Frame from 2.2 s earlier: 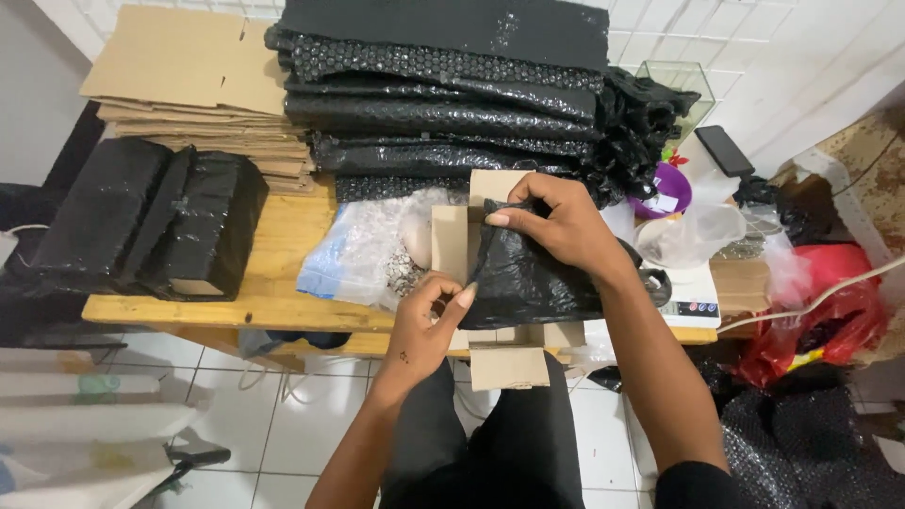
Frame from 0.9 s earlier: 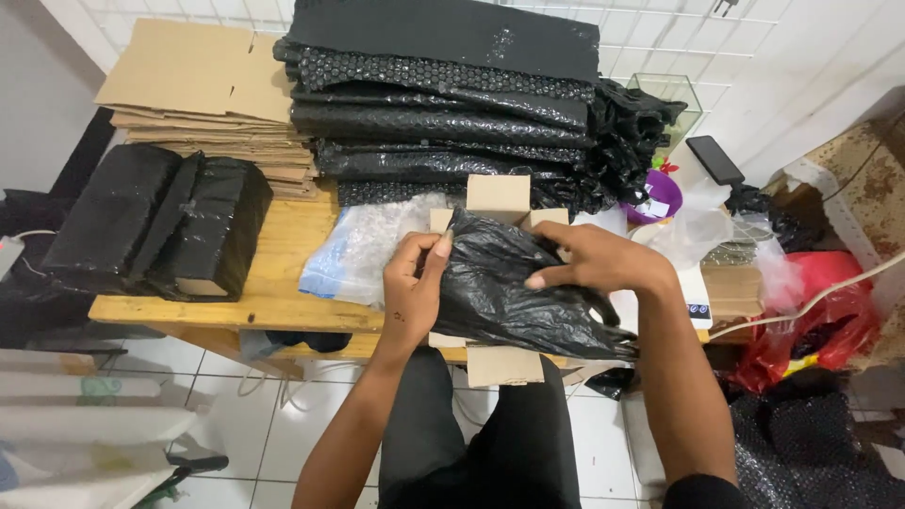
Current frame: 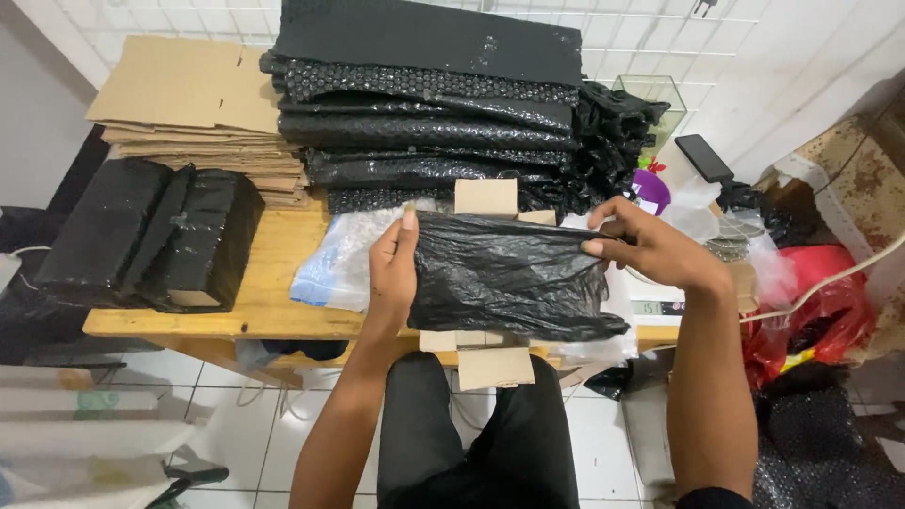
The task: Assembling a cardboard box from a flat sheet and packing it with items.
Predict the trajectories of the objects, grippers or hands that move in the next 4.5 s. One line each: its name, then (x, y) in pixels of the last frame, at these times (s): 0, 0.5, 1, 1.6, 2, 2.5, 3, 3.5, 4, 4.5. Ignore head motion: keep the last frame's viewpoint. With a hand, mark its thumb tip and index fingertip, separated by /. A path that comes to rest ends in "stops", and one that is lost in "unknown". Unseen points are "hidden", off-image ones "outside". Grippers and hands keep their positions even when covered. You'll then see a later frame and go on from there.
black plastic carrier bag: (509, 276) (527, 271) (544, 272) (535, 262) (528, 262) (547, 249) (548, 260) (551, 266) (528, 270) (550, 279)
left hand: (409, 207)/(433, 241) (449, 225)/(450, 215) (467, 225)/(464, 233) (460, 203)/(454, 213) (457, 219)/(430, 201) (477, 296)/(480, 287) (491, 326)/(490, 323) (513, 312)/(523, 266) (512, 306)/(519, 252) (521, 291)/(548, 255)
right hand: (592, 250)/(588, 230) (630, 219)/(630, 222) (648, 208)/(656, 224) (639, 240)/(674, 192) (606, 299)/(611, 236) (635, 278)/(635, 249) (657, 274)/(655, 251) (650, 284)/(658, 252) (556, 298)/(558, 261) (639, 276)/(639, 250)

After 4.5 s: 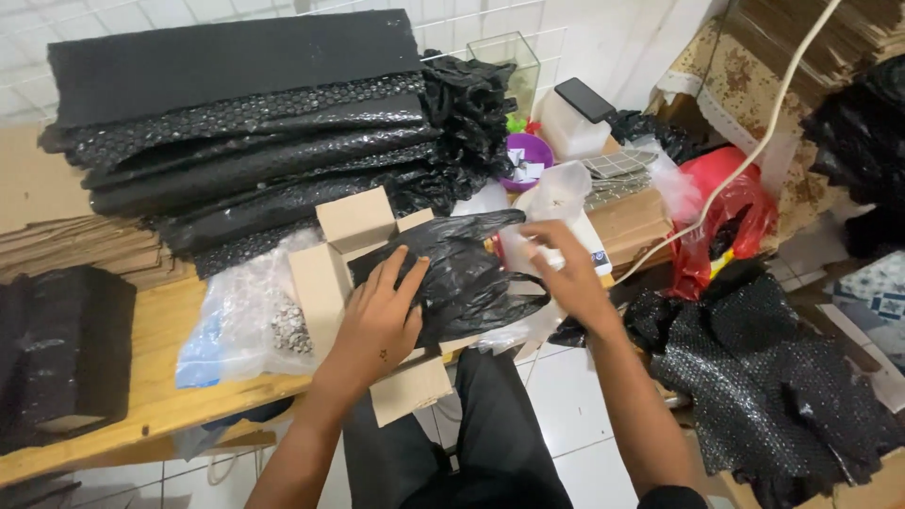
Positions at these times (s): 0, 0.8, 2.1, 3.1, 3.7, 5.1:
left hand: (410, 306)/(426, 262) (526, 226)/(520, 216) (532, 184)/(536, 175) (556, 211)/(560, 178) (546, 178)/(555, 159) (519, 152)/(527, 148)
right hand: (526, 252)/(518, 226) (574, 216)/(573, 202) (585, 185)/(601, 160) (573, 195)/(574, 160) (604, 163)/(596, 143) (632, 133)/(620, 129)

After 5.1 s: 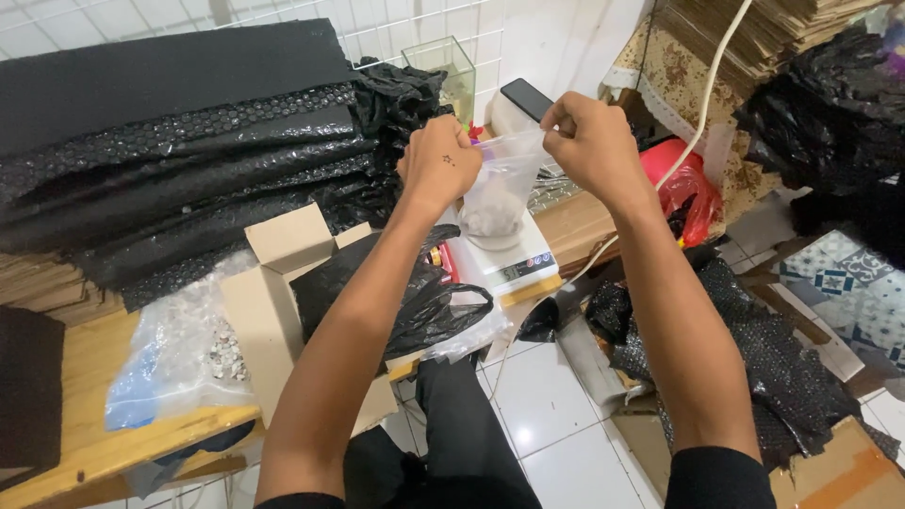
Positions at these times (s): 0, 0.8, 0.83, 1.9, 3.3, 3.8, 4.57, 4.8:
left hand: (452, 162)/(458, 158) (467, 151)/(473, 148) (467, 152)/(472, 148) (459, 157)/(470, 150) (464, 147)/(473, 158) (467, 145)/(462, 145) (486, 202)/(475, 198) (483, 181)/(472, 194)
right hand: (559, 139)/(549, 135) (562, 139)/(551, 137) (562, 140)/(551, 137) (569, 139)/(558, 124) (556, 136)/(549, 135) (564, 120)/(551, 113) (509, 207)/(513, 184) (521, 186)/(522, 190)

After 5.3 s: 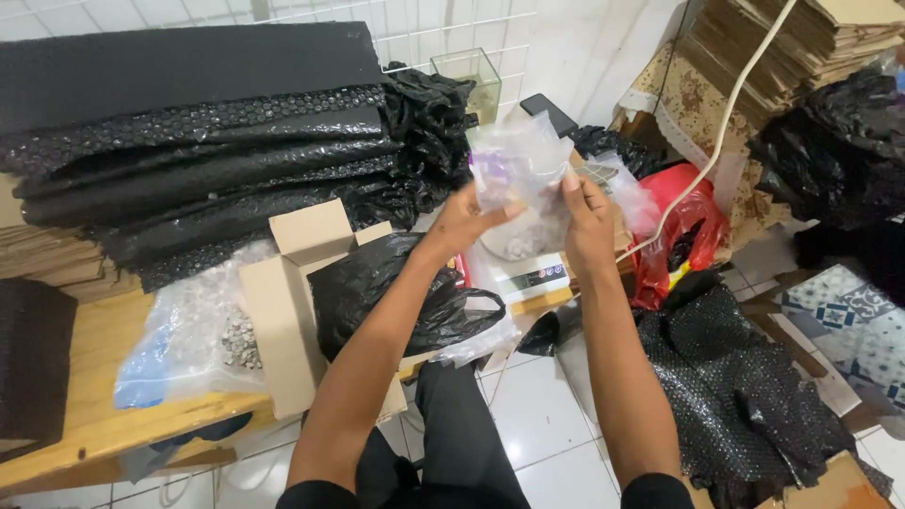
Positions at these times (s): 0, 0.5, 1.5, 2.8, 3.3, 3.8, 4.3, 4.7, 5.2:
small clear bag of white pieces: (523, 191) (529, 188) (464, 277) (413, 310) (405, 305) (404, 306) (391, 302) (374, 297) (377, 306)
left hand: (523, 211)/(512, 191) (500, 201)/(510, 221) (433, 220)/(448, 256) (392, 288)/(398, 280) (398, 298)/(366, 269) (394, 314)/(371, 271) (378, 311)/(361, 272) (370, 334)/(357, 276) (389, 352)/(352, 282)
right hand: (567, 174)/(552, 187) (577, 170)/(570, 189) (505, 262)/(497, 273) (430, 300)/(426, 267) (427, 308)/(424, 254) (447, 315)/(443, 262) (436, 339)/(417, 287) (425, 292)/(415, 298) (425, 300)/(424, 317)

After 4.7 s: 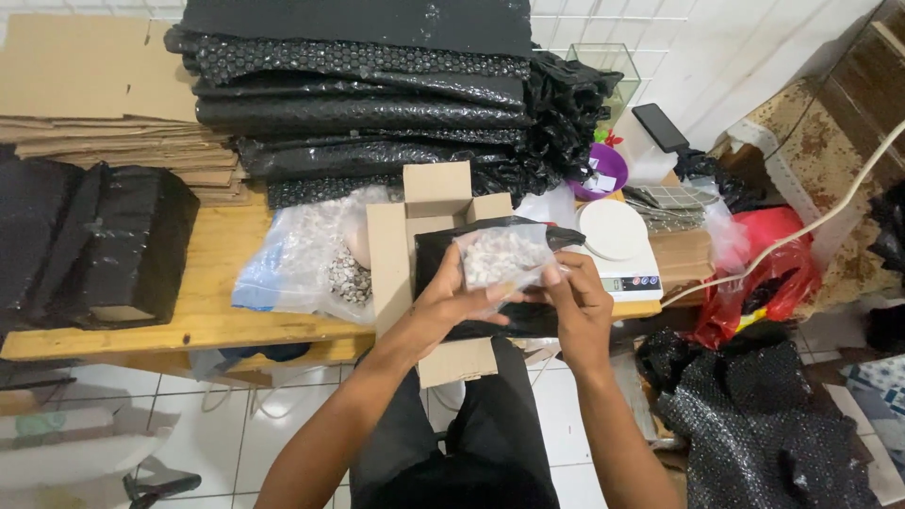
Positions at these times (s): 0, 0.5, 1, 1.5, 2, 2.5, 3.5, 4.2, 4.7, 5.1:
black plastic carrier bag: (445, 262) (445, 262) (445, 262) (445, 262) (497, 292) (485, 289) (499, 280) (481, 292) (482, 286) (486, 295)
small clear bag of white pieces: (503, 260) (509, 268) (518, 292) (550, 347) (613, 295) (640, 272) (543, 348) (552, 287) (543, 299) (555, 311)
left hand: (509, 291)/(487, 237) (525, 312)/(488, 240) (503, 297)/(497, 258) (570, 347)/(566, 316) (584, 248)/(568, 229) (554, 244)/(568, 223) (514, 245)/(539, 215) (500, 255)/(547, 197) (488, 244)/(539, 196) (488, 248)/(535, 192)
right hand: (553, 267)/(536, 271) (556, 274)/(545, 291) (554, 316)/(585, 281) (590, 380)/(547, 291) (603, 303)/(601, 274) (620, 272)/(630, 246) (539, 368)/(529, 324) (543, 303)/(535, 269) (539, 313)/(528, 287) (551, 321)/(539, 303)

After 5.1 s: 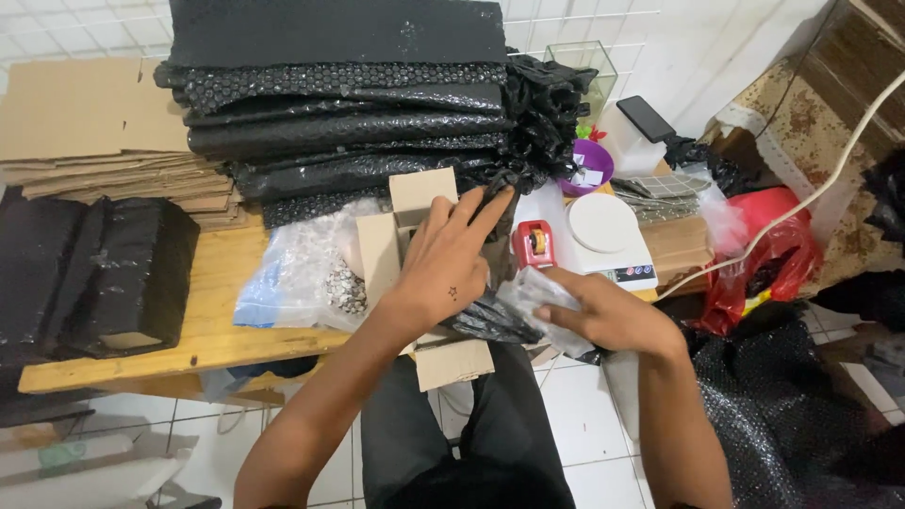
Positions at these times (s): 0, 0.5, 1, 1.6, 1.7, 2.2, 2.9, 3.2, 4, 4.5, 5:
black plastic carrier bag: (481, 297) (479, 303) (502, 271) (477, 245) (487, 249) (513, 264) (508, 275) (503, 277) (505, 286) (507, 296) (490, 304)
small clear bag of white pieces: (543, 305) (531, 287) (540, 275) hidden hidden hidden hidden hidden hidden hidden hidden
left hand: (471, 250)/(512, 192) (478, 267)/(522, 192) (474, 270)/(520, 208) (537, 303)/(572, 267) (532, 319)/(529, 276) (535, 360)/(568, 322) (576, 333)/(614, 322) (568, 300)/(576, 270) (457, 291)/(442, 248) (470, 308)/(450, 266) (453, 313)/(435, 268)
right hand: (540, 316)/(527, 300) (524, 296)/(511, 273) (546, 282)/(531, 260) (529, 284)/(501, 274) (525, 283)/(499, 274) (532, 298)/(511, 290) (543, 312)/(522, 303) (540, 316)/(519, 306) (531, 300)/(512, 293) (532, 305)/(512, 296) (507, 263)/(485, 254)

